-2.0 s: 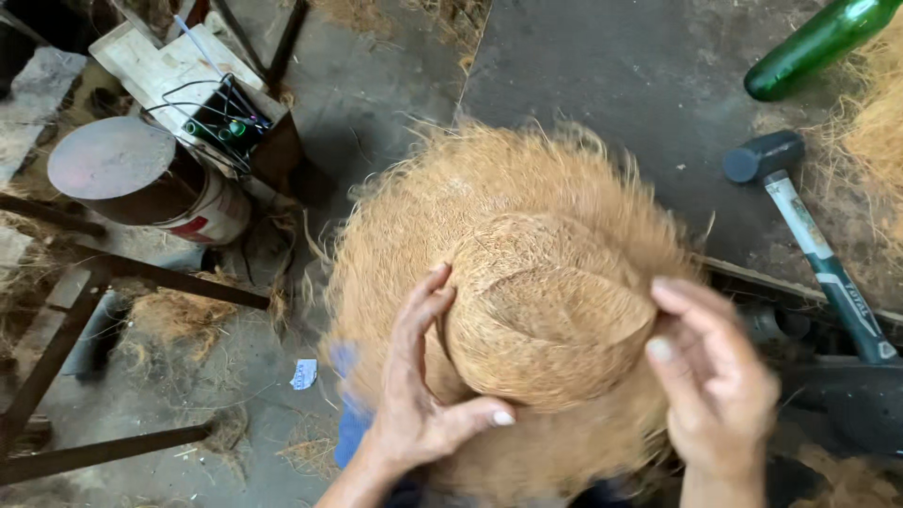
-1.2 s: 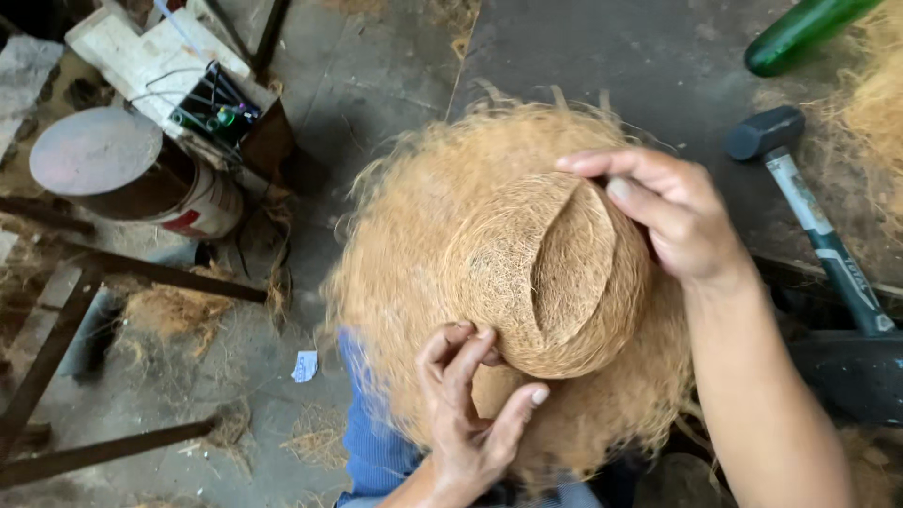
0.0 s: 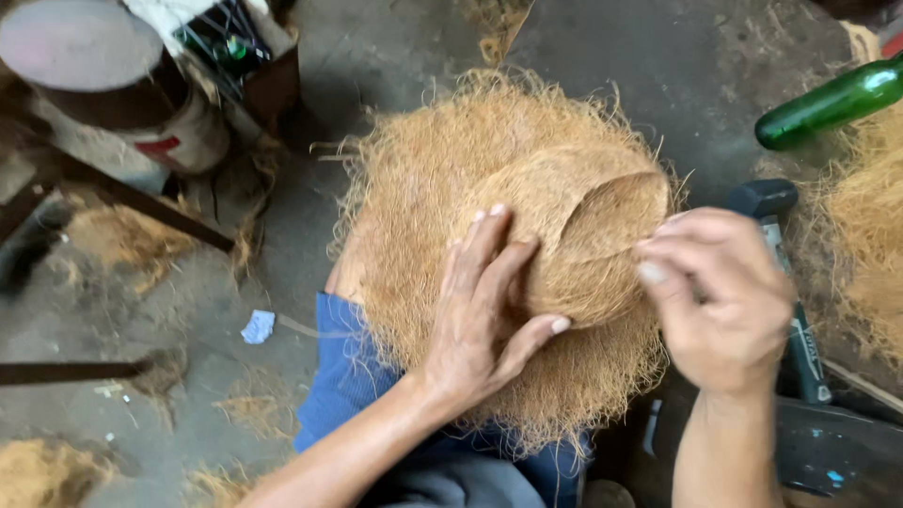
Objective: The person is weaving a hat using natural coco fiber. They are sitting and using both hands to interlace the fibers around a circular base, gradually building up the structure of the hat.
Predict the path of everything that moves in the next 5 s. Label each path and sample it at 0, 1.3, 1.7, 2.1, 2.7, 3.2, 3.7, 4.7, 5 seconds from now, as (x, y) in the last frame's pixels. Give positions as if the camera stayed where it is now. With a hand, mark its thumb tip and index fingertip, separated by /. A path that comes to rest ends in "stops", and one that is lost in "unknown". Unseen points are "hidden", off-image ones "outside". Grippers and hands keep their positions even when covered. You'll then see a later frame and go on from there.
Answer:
coco fiber hat: (519, 254) (497, 249) (496, 250) (497, 249) (496, 251) (497, 248) (518, 254) (552, 264) (558, 264)
left hand: (564, 320)/(527, 238) (550, 283)/(545, 256) (550, 282)/(546, 261) (549, 282)/(545, 255) (553, 284)/(546, 255) (553, 284)/(548, 258) (553, 284)/(550, 253) (559, 348)/(526, 247) (554, 331)/(551, 179)
right hand: (644, 257)/(646, 248) (574, 257)/(570, 251) (568, 252)/(581, 260) (568, 254)/(565, 255) (578, 256)/(576, 245) (562, 254)/(583, 264) (634, 266)/(637, 255) (662, 198)/(636, 166) (664, 245)/(654, 194)

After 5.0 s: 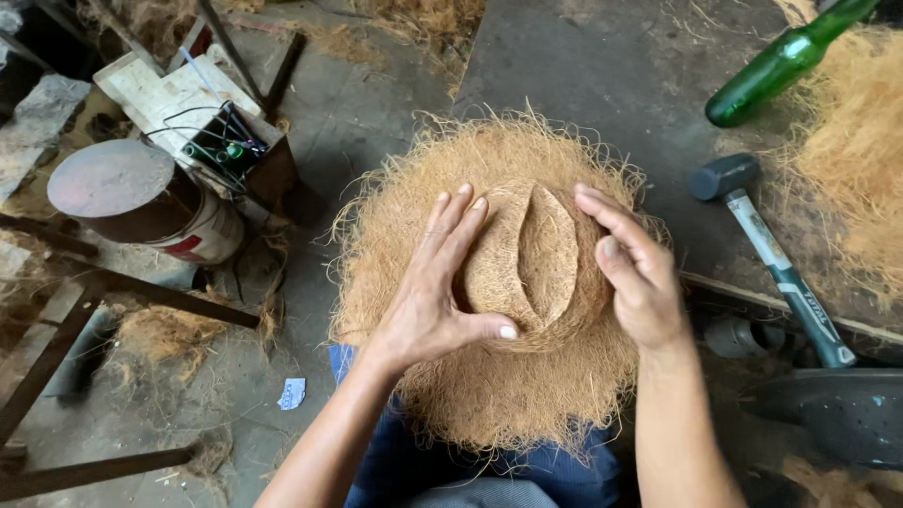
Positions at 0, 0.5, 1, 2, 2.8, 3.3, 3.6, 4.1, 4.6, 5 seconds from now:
coco fiber hat: (508, 277) (497, 256) (499, 268) (500, 281) (511, 302) (515, 309) (509, 307) (500, 291) (494, 292) (482, 292)
left hand: (515, 336)/(483, 206) (509, 355)/(471, 209) (527, 390)/(461, 239) (554, 369)/(445, 259) (557, 390)/(498, 274) (572, 416)/(497, 288) (571, 406)/(484, 288) (569, 365)/(480, 292) (561, 376)/(490, 302) (578, 405)/(514, 290)
right hand: (596, 241)/(580, 198) (594, 243)/(572, 196) (588, 256)/(555, 217) (555, 327)/(561, 319) (562, 333)/(571, 329) (556, 332)/(565, 332) (545, 332)/(558, 322) (529, 314)/(544, 317) (520, 310)/(534, 318) (559, 290)/(549, 284)

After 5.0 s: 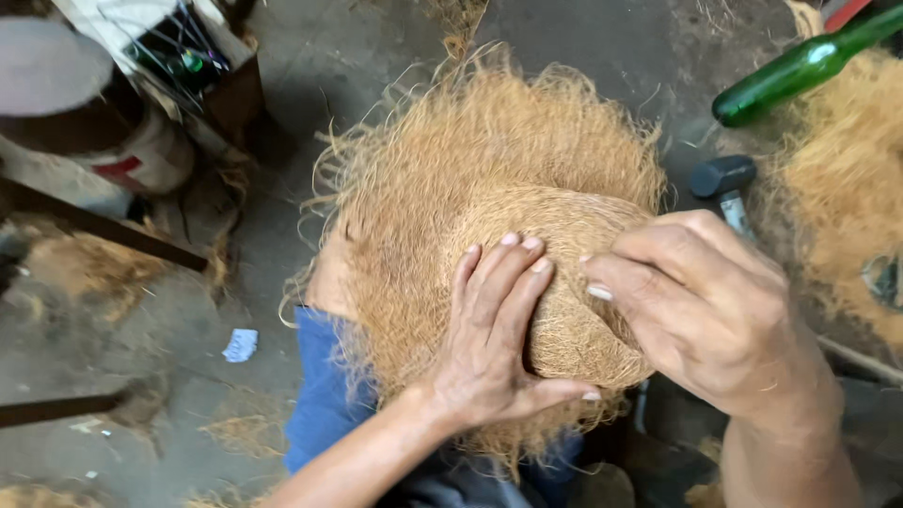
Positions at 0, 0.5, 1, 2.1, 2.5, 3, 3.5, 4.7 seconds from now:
coco fiber hat: (508, 265) (505, 275) (499, 284) (530, 274) (517, 273) (513, 273) (513, 273) (511, 264)
left hand: (593, 397)/(543, 268) (576, 390)/(523, 234) (545, 239)/(551, 227) (559, 229)/(542, 233) (565, 234)/(553, 230) (591, 241)/(558, 233) (581, 223)/(566, 223) (509, 290)/(517, 269)
right hand: (604, 275)/(594, 267) (660, 255)/(647, 227) (610, 266)/(615, 259) (632, 262)/(644, 257) (601, 248)/(599, 251) (625, 272)/(632, 250) (623, 251)/(631, 260) (574, 312)/(582, 296)

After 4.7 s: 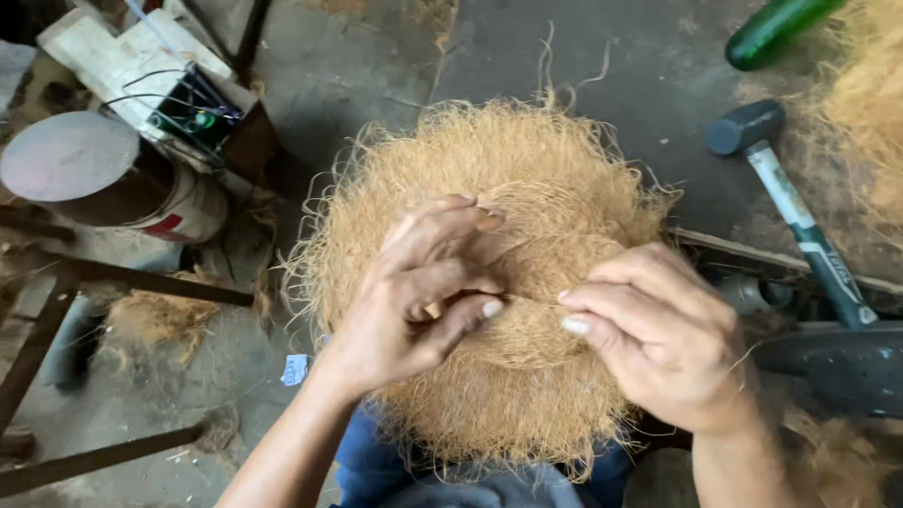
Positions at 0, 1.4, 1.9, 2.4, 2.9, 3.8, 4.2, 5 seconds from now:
coco fiber hat: (494, 279) (475, 290) (472, 292) (475, 296) (459, 297) (434, 296) (433, 296) (450, 290)
left hand: (494, 307)/(500, 284) (483, 329)/(486, 280) (479, 321)/(479, 286) (489, 367)/(473, 237) (515, 374)/(464, 315) (514, 363)/(475, 308) (515, 364)/(485, 305) (548, 384)/(442, 270)
right hand: (566, 318)/(572, 302) (505, 299)/(507, 301) (495, 304)/(499, 303) (585, 326)/(596, 286) (558, 312)/(548, 296) (529, 331)/(524, 316) (520, 323)/(527, 319) (617, 211)/(622, 145)

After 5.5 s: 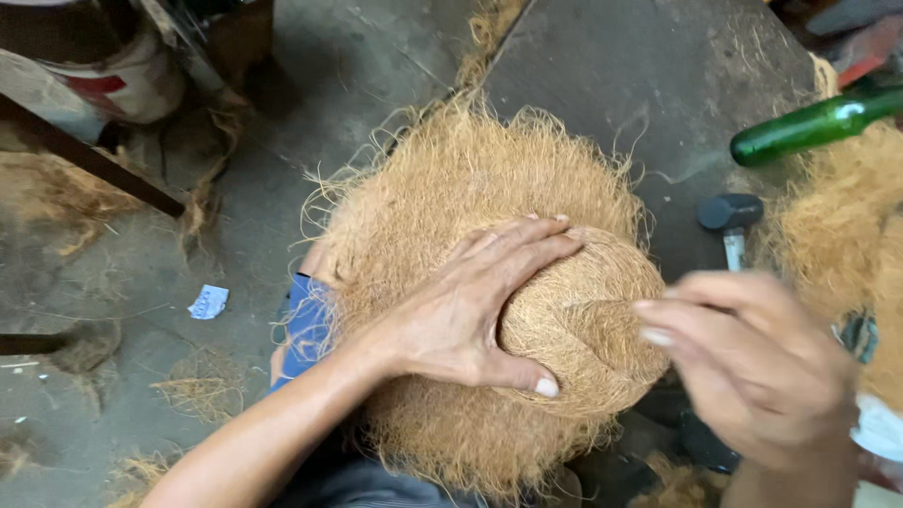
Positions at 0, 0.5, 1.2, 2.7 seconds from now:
coco fiber hat: (505, 299) (488, 297) (492, 292) (572, 284)
left hand: (552, 393)/(577, 240) (548, 392)/(572, 240) (543, 320)/(552, 277) (567, 359)/(563, 242)
right hand: (643, 329)/(644, 307) (560, 310)/(555, 300) (567, 292)/(575, 283) (706, 343)/(708, 333)

